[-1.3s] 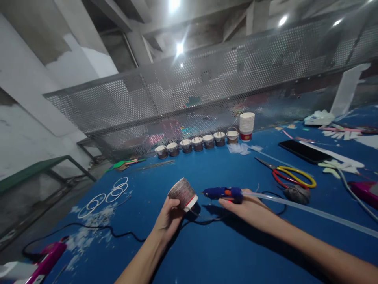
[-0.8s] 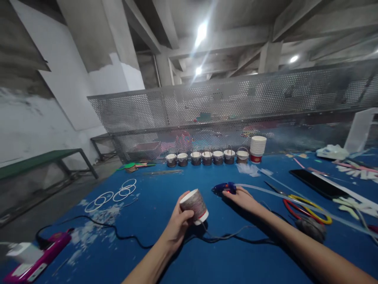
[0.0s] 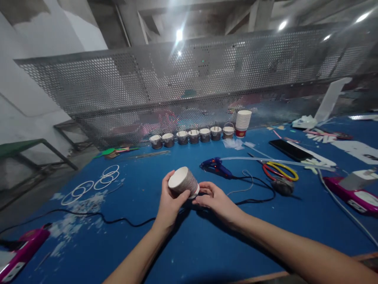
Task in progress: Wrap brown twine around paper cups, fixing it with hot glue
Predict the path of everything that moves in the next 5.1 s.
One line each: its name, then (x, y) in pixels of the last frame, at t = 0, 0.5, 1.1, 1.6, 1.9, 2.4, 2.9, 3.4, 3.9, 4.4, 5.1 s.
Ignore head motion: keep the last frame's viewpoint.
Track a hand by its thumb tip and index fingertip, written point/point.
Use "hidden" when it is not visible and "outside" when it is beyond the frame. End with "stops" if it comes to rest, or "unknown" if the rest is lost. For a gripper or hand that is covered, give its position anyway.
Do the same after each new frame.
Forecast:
twine-wrapped paper cup: (184, 183) (187, 186) (190, 190) stops
brown twine strand: (236, 192) (240, 188) (241, 188) (242, 188) stops
left hand: (189, 189)/(174, 173) (193, 189)/(180, 179) (196, 189)/(186, 182) (196, 191)/(186, 179) (195, 191)/(187, 177) (197, 190)/(187, 177) (198, 193)/(189, 177) (202, 202)/(187, 175) (199, 200)/(186, 172) (201, 199)/(185, 172) (197, 198)/(187, 174)
right hand: (193, 201)/(198, 189) (202, 196)/(201, 201) (203, 193)/(203, 198) (204, 194)/(205, 198) (205, 193)/(206, 198) (206, 195)/(206, 199) (206, 196)/(207, 202) (207, 196)/(208, 201) (207, 196)/(208, 202) (204, 199)/(205, 204) (208, 195)/(210, 202)

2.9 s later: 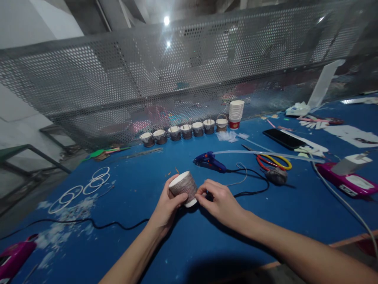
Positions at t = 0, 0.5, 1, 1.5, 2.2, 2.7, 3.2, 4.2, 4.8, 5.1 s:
twine-wrapped paper cup: (184, 189) (185, 187) (184, 186) (185, 188) (184, 189) (178, 183) stops
blue hot glue gun: (209, 161) (209, 161) (209, 161) (209, 161) (209, 161) (209, 161) (207, 160) (211, 197) (213, 198) (212, 201)
brown twine strand: (235, 184) (235, 184) (236, 185) (239, 185) (242, 184) (202, 214) (187, 221) stops
left hand: (188, 192)/(180, 176) (193, 202)/(178, 173) (190, 199)/(176, 171) (192, 199)/(176, 171) (188, 198)/(177, 173) (184, 192)/(171, 172) (180, 191)/(168, 170) stops
right hand: (198, 194)/(199, 200) (200, 195)/(200, 199) (199, 194)/(200, 200) (196, 197)/(198, 203) (199, 194)/(202, 201) (210, 246)/(203, 236) (207, 165)/(207, 164) (208, 202)/(210, 205) (210, 203)/(211, 205) (210, 208)/(212, 208)

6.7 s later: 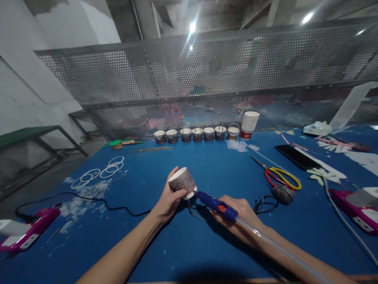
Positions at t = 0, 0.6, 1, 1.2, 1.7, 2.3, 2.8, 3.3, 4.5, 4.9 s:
twine-wrapped paper cup: (182, 182) (183, 183) (182, 183) (182, 183) (183, 185) (181, 186) (180, 181) (176, 178) (182, 182) (185, 184)
blue hot glue gun: (217, 205) (218, 206) (218, 205) (219, 202) (219, 204) (220, 202) (225, 185) hidden (216, 166) (216, 166)
brown twine strand: (194, 215) (194, 215) (194, 215) (194, 215) (194, 215) (194, 215) (194, 215) (194, 215) (237, 201) (239, 200)
left hand: (187, 190)/(178, 167) (186, 191)/(179, 167) (185, 191)/(179, 167) (183, 192)/(179, 167) (182, 193)/(180, 167) (178, 193)/(182, 168) (179, 188)/(178, 167) (181, 181)/(170, 166) (188, 183)/(176, 175) (191, 185)/(180, 177)
right hand: (213, 211)/(216, 212) (214, 211)/(216, 214) (213, 209)/(217, 213) (214, 208)/(219, 214) (213, 209)/(221, 216) (214, 206)/(227, 215) (220, 189)/(228, 203) unknown

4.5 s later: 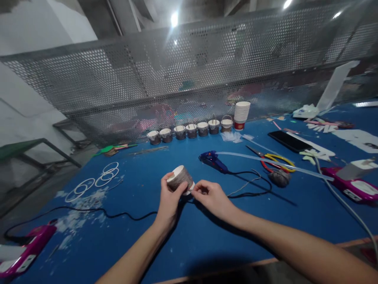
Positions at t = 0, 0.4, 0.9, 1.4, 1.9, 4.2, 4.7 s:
brown twine strand: (236, 192) (237, 191) (238, 190) (239, 190) (244, 188) (224, 191) (239, 184)
left hand: (186, 181)/(173, 174) (189, 182)/(178, 176) (189, 183)/(178, 176) (188, 183)/(178, 172) (186, 183)/(184, 173) (182, 177)/(177, 168) unknown
right hand: (193, 193)/(194, 196) (195, 188)/(195, 192) (197, 188)/(196, 190) (197, 187)/(198, 190) (201, 183)/(200, 184) outside (192, 200)/(194, 174)

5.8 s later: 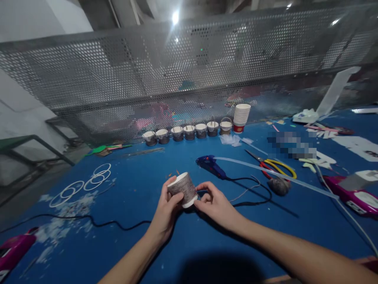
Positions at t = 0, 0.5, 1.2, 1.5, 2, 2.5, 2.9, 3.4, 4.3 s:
left hand: (184, 191)/(175, 178) (186, 192)/(179, 181) (187, 192)/(183, 182) (189, 193)/(183, 183) (191, 194)/(185, 186) (188, 194)/(186, 186) (187, 194)/(184, 184) (186, 195)/(181, 182) (190, 199)/(182, 181)
right hand: (194, 203)/(195, 193) (199, 199)/(197, 202) (201, 204)/(200, 206) (201, 202)/(200, 207) (199, 203)/(199, 208) (201, 198)/(202, 201) (200, 199)/(202, 203) (201, 200)/(203, 205) (195, 208)/(201, 208)

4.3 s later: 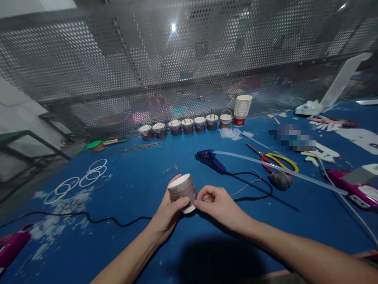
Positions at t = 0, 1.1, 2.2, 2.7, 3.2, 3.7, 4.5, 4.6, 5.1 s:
twine-wrapped paper cup: (183, 192) (183, 193) (181, 183) (172, 180) stops
blue hot glue gun: (209, 159) (209, 159) (209, 159) (209, 159) (206, 158) (209, 194) (201, 204) (204, 201) (206, 201)
brown twine strand: (239, 191) (240, 191) (193, 208) stops
left hand: (188, 196)/(180, 176) (189, 194)/(180, 177) (185, 192)/(170, 169) (177, 187)/(163, 171) (185, 193)/(166, 173) stops
right hand: (193, 204)/(200, 204) (197, 202)/(199, 206) (196, 218)/(193, 217) (220, 181)/(217, 181) (207, 163)/(205, 166) (208, 199)/(214, 204) (205, 204)/(205, 205) (206, 203)/(207, 205) (207, 203)/(209, 205)

